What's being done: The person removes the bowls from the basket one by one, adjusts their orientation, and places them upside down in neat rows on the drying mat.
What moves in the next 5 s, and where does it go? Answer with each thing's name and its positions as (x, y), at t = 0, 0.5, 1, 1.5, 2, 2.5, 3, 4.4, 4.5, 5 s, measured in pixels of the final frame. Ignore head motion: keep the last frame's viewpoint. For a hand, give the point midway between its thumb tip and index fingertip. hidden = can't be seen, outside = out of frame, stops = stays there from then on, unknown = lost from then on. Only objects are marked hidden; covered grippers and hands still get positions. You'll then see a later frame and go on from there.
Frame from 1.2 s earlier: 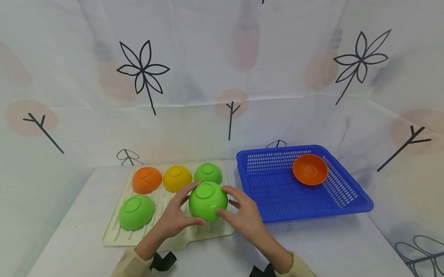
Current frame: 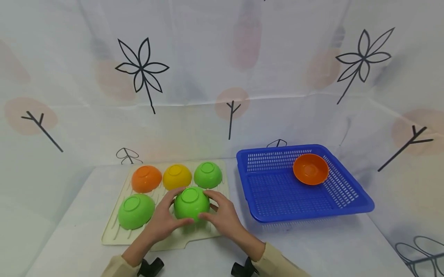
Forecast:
green plastic bowl: (191, 205) (181, 206) (173, 204) stops
left hand: (196, 205) (186, 204) (178, 198) stops
right hand: (206, 204) (195, 205) (187, 203) (185, 204) (188, 203) (210, 183) (247, 158) (327, 160) (328, 160) (331, 162)

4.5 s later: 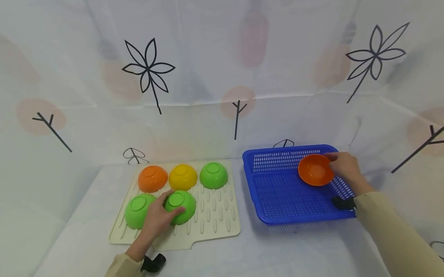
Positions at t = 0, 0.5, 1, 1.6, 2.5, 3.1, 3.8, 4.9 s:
orange plastic bowl: (316, 170) (316, 170) (314, 164) (306, 160) (278, 176) (257, 185) (232, 200) (221, 202)
left hand: (184, 200) (185, 199) (185, 200) (186, 199) (185, 199) (188, 197) (213, 199) (220, 201)
right hand: (337, 161) (340, 163) (338, 158) (327, 154) (296, 168) (275, 176) (251, 188) (241, 192)

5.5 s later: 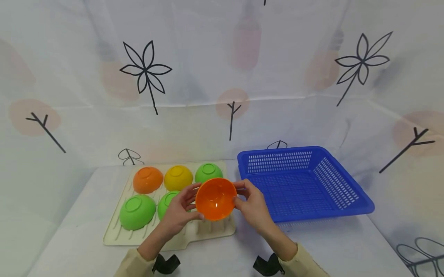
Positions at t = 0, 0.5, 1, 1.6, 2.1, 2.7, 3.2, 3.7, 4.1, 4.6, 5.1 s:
orange plastic bowl: (216, 199) (213, 199) (210, 195) (210, 197) (210, 197) (210, 196) (211, 198) (210, 200) (210, 202) (210, 205) (211, 208)
left hand: (210, 199) (209, 199) (209, 199) (214, 203) (214, 203) (211, 197) (212, 198) (213, 200) (215, 205) stops
right hand: (237, 193) (236, 193) (234, 190) (229, 191) (227, 194) (228, 195) (228, 196) (224, 198) (219, 202) (220, 203) (222, 205)

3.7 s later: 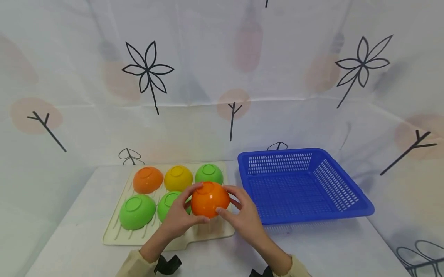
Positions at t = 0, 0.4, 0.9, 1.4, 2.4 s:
right hand: (224, 198) (219, 202) (220, 203) (222, 205) (221, 207)

